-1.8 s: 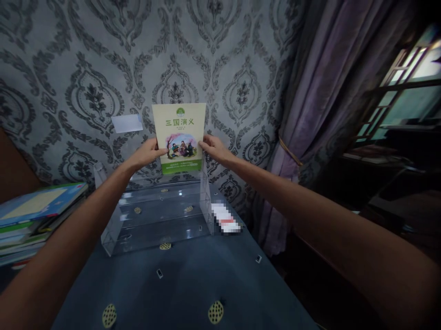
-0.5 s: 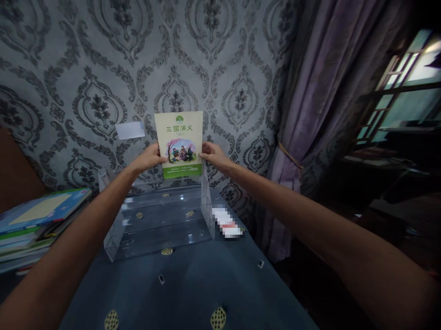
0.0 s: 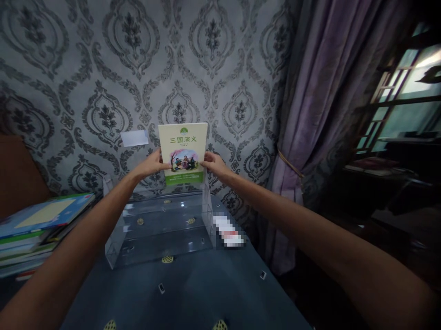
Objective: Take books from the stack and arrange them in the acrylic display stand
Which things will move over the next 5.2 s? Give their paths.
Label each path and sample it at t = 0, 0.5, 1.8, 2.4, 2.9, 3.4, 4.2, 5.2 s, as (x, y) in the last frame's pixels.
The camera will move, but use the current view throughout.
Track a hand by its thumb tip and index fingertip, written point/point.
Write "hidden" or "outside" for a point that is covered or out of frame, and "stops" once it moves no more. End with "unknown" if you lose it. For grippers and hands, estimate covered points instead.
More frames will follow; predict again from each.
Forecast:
blue fairy-tale book (安徒生童话): (45, 214) (45, 214) (45, 214) (45, 214) (45, 214) (45, 214) (45, 214) (37, 228)
left hand: (177, 166)/(175, 146) (174, 167)/(177, 150) (171, 159)/(173, 156) (169, 158)/(170, 154) (167, 158)/(168, 149) (167, 161)/(169, 155) (123, 201)/(129, 187) (20, 258)/(38, 238)
right hand: (200, 164)/(198, 159) (200, 159)/(201, 163) (196, 154)/(201, 162) (196, 154)/(201, 162) (200, 157)/(201, 160) (201, 161)/(204, 162) (205, 188)/(203, 182) (166, 310)/(163, 310)

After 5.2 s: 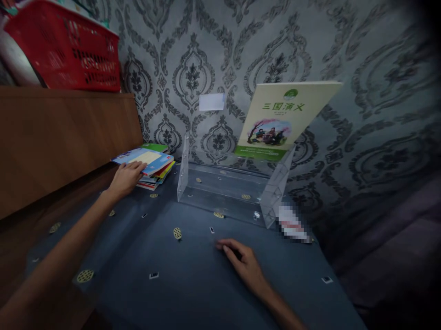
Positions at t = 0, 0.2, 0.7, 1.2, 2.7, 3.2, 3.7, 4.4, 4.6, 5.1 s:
blue fairy-tale book (安徒生童话): (143, 159) (141, 167) (151, 233) (207, 270) (200, 270) (206, 267) (208, 267) (211, 248) (211, 238) (209, 257)
left hand: (141, 173)/(146, 165) (135, 184)/(143, 175) (150, 265)/(159, 251) outside/(252, 308) (190, 243)/(192, 225) (205, 266)/(203, 244) (222, 323)/(224, 283) (200, 246)/(188, 266) (192, 216)/(197, 227) (189, 229)/(192, 225)
right hand: (221, 244)/(215, 244) (222, 245)/(215, 246) (222, 247)/(214, 243) (229, 246)/(221, 245) (219, 271)/(225, 240) (221, 270)/(225, 242) (227, 260)/(225, 243) (269, 236)/(233, 250) (251, 254)/(232, 247) (233, 284)/(240, 290)

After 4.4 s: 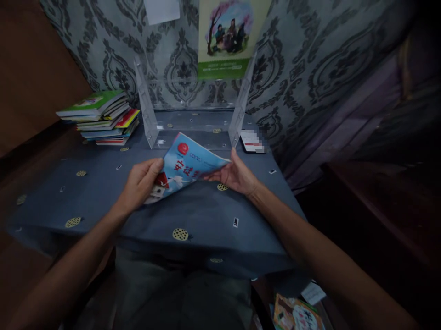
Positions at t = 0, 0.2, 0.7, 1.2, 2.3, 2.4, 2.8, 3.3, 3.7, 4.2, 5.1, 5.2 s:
blue fairy-tale book (安徒生童话): (183, 169) (183, 161) (187, 180) (187, 187) (188, 188) (189, 186) (188, 186) (190, 183) (189, 184) (173, 178) stops
left hand: (166, 159)/(160, 180) (156, 140)/(164, 151) (165, 164)/(168, 161) (175, 161)/(178, 159) (181, 162)/(187, 159) (192, 163)/(196, 159) (206, 176)/(213, 172) (207, 211)/(219, 206) (200, 219)/(218, 219) (168, 201)/(160, 211) (203, 178)/(197, 176) (203, 178)/(198, 176)
right hand: (230, 143)/(204, 167) (214, 159)/(202, 163) (203, 185)/(211, 191) (183, 169)/(177, 165) (203, 160)/(197, 154) (206, 155)/(200, 150) (208, 153)/(201, 149) (206, 157)/(200, 153) (205, 161)/(200, 154) (208, 157)/(201, 157) (210, 165)/(203, 166) (210, 164)/(204, 166)

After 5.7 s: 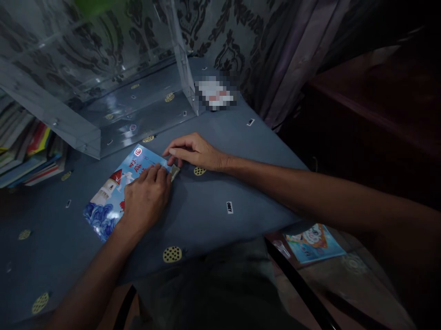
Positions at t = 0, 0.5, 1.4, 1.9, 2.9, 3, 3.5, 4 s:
blue fairy-tale book (安徒生童话): (130, 192) (129, 191) (129, 193) (128, 192) (138, 196) (137, 192) (133, 192) (132, 193)
left hand: (168, 174)/(166, 173) (169, 176)/(166, 172) (170, 177)/(166, 171) (170, 179)/(165, 169) (116, 195)/(115, 189) (116, 195)/(115, 190) (159, 241)/(161, 217) (152, 234)/(160, 218)
right hand: (167, 151)/(163, 159) (168, 148)/(165, 160) (169, 146)/(170, 158) (170, 164)/(181, 171) (162, 159)/(157, 158) (161, 160)/(154, 157) (161, 165)/(154, 157) (151, 185)/(147, 190)

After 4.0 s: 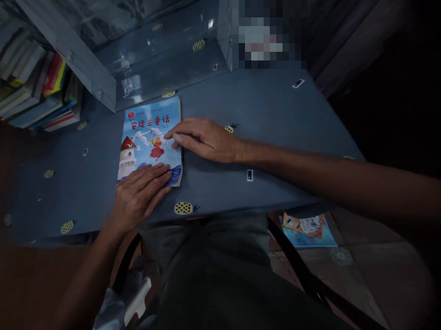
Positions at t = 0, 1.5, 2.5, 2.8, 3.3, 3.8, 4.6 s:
blue fairy-tale book (安徒生童话): (151, 143) (149, 144) (151, 150) (152, 152) (149, 154) (144, 152) (150, 139)
left hand: (167, 187)/(175, 175) (170, 189)/(175, 178) (154, 150)/(153, 129) (137, 128)/(135, 116) (124, 129)/(112, 109) (119, 126)/(119, 120) (114, 116)/(120, 106)
right hand: (173, 135)/(165, 144) (166, 160)/(167, 179) (166, 147)/(157, 137) (165, 134)/(167, 112) (168, 192)/(157, 144) (173, 187)/(157, 133) (169, 122)/(170, 116)

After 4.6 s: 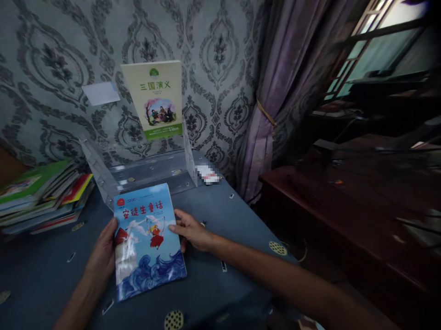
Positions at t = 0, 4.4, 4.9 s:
blue fairy-tale book (安徒生童话): (147, 238) (155, 217) (162, 188)
right hand: (167, 229)/(164, 220) (180, 219)/(177, 210) (182, 189)/(178, 185)

